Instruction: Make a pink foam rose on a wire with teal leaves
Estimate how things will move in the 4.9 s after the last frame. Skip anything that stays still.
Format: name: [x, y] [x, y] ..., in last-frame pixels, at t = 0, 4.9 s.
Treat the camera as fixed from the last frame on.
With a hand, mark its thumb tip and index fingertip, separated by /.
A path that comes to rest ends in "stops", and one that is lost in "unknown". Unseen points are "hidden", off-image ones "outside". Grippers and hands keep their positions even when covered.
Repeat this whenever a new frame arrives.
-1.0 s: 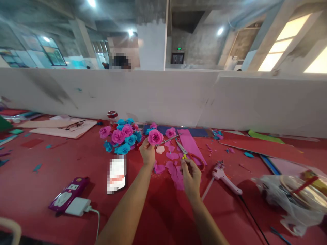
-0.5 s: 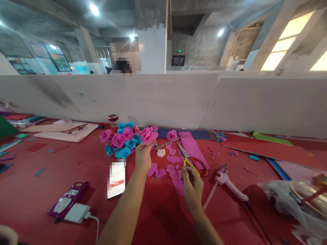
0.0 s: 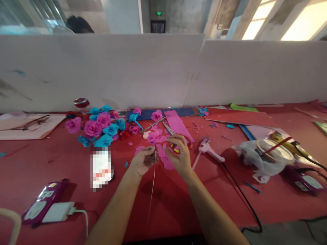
pink foam rose on a wire: [155, 137] [147, 128]
left hand: [156, 148]/[154, 149] [147, 134]/[146, 135]
right hand: [166, 147]/[165, 142] [149, 137]/[148, 140]

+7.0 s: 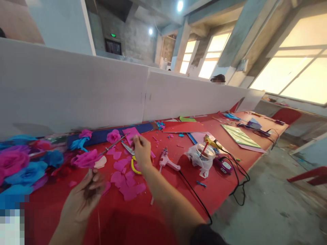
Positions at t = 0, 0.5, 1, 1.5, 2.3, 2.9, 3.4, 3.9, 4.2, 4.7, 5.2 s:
pink foam rose on a wire: [87, 160] [88, 162] [94, 160] [88, 166] [87, 171] [90, 171] [85, 170] [81, 172] [83, 170] [94, 169] [89, 170]
small teal foam piece: hidden hidden [163, 116] [120, 162] [118, 178] [120, 176] [119, 179] [119, 179] [120, 178] [122, 182] [123, 168]
left hand: [95, 174]/[94, 172] [96, 174]/[95, 174] [105, 173]/[102, 172] [112, 176]/[111, 170] [116, 181]/[115, 180] [119, 182]/[116, 181] [112, 185]/[113, 181] [114, 182]/[110, 180] [115, 182]/[111, 179] [116, 185]/[116, 179] [112, 184]/[112, 178]
right hand: [135, 136]/[130, 141] [165, 120]/[167, 120] [159, 114]/[162, 113] [118, 168]/[120, 162] [117, 177]/[118, 180] [119, 178]/[120, 179] [120, 180]/[120, 177] [122, 181]/[117, 184] [119, 181]/[119, 175] [123, 181]/[120, 178] [128, 166]/[122, 167]

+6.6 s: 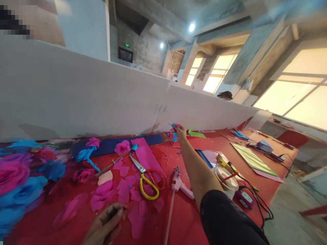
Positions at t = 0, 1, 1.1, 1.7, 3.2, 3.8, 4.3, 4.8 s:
pink foam rose on a wire: [103, 195] [98, 201] [98, 202] [98, 198] [92, 202] [89, 206] [93, 205] [92, 205]
teal foam leaf piece: hidden hidden hidden [164, 145] [126, 213] [126, 214] [126, 212] [129, 215]
left hand: [124, 211]/[121, 206] [122, 212]/[123, 204] [123, 214]/[124, 203] [120, 211]/[121, 205] [127, 216]/[122, 211] [127, 214]/[120, 213] [124, 215]/[121, 209] [124, 220]/[125, 213]
right hand: [174, 123]/[174, 123] [154, 148]/[152, 139] [149, 161]/[146, 149] [163, 135]/[163, 133] [131, 211]/[132, 207] [131, 210]/[132, 209] [132, 210]/[133, 206] [137, 210]/[135, 207]

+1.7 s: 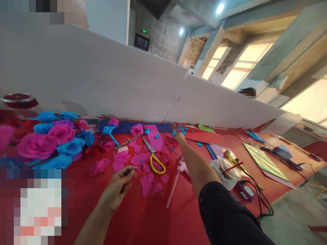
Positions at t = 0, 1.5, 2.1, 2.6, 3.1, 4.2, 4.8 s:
pink foam rose on a wire: [122, 160] [119, 160] [117, 161] [119, 162] [119, 161] [131, 160] [114, 165]
teal foam leaf piece: [174, 133] [141, 174] [142, 174] [142, 174] [144, 175] [146, 173] [135, 170]
left hand: [137, 172]/[137, 169] [142, 175]/[138, 173] [143, 173]/[137, 173] [140, 175]/[137, 171] [140, 177]/[141, 173] [147, 180]/[144, 179] [139, 173]/[132, 172]
right hand: [174, 123]/[174, 121] [146, 173]/[146, 171] [146, 172]/[146, 173] [146, 173]/[146, 171] [150, 173]/[148, 171] [147, 177]/[144, 167] [158, 162]/[159, 155]

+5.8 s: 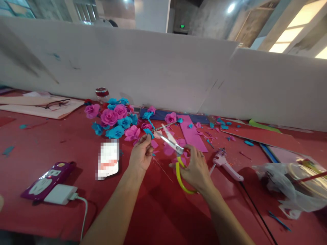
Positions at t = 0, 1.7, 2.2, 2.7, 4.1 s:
pink foam rose on a wire: [132, 133] [139, 136] [137, 135] [136, 134] [140, 133]
scissors with yellow and red handles: [179, 151] [174, 160] [175, 160] [178, 159] [188, 151]
teal foam leaf piece: [149, 133] [154, 134] [154, 133] [155, 133] [160, 136]
left hand: [155, 136]/[149, 138] [158, 138]/[153, 139] [158, 137]/[152, 139] [158, 137]/[153, 137] [163, 139]/[159, 137]
right hand: [176, 162]/[183, 148] [172, 165]/[173, 154] [171, 166]/[173, 156] [175, 165]/[176, 156] [184, 160]/[184, 152]

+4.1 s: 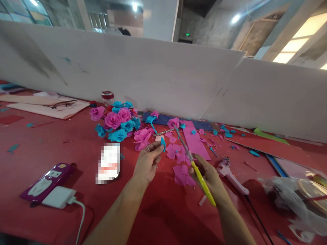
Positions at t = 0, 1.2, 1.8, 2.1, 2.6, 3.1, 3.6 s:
pink foam rose on a wire: [143, 138] [165, 146] [138, 139] [137, 139] [137, 139] [137, 138] [141, 134]
scissors with yellow and red handles: [192, 160] [206, 160] [188, 172] [185, 174] stops
teal foam leaf piece: [163, 142] [182, 156] [156, 140] [154, 140] [154, 140] [154, 140] [159, 142]
left hand: [166, 147]/[162, 144] [186, 163]/[181, 162] [155, 142]/[153, 145] [153, 142]/[151, 144] [153, 142]/[151, 144] [155, 140]/[151, 144] [162, 144]/[159, 146]
right hand: [188, 169]/[187, 160] [187, 162]/[188, 165] [190, 166]/[185, 190] [186, 173]/[183, 192] [183, 176]/[183, 192] [183, 176]/[179, 191] [187, 172]/[181, 188]

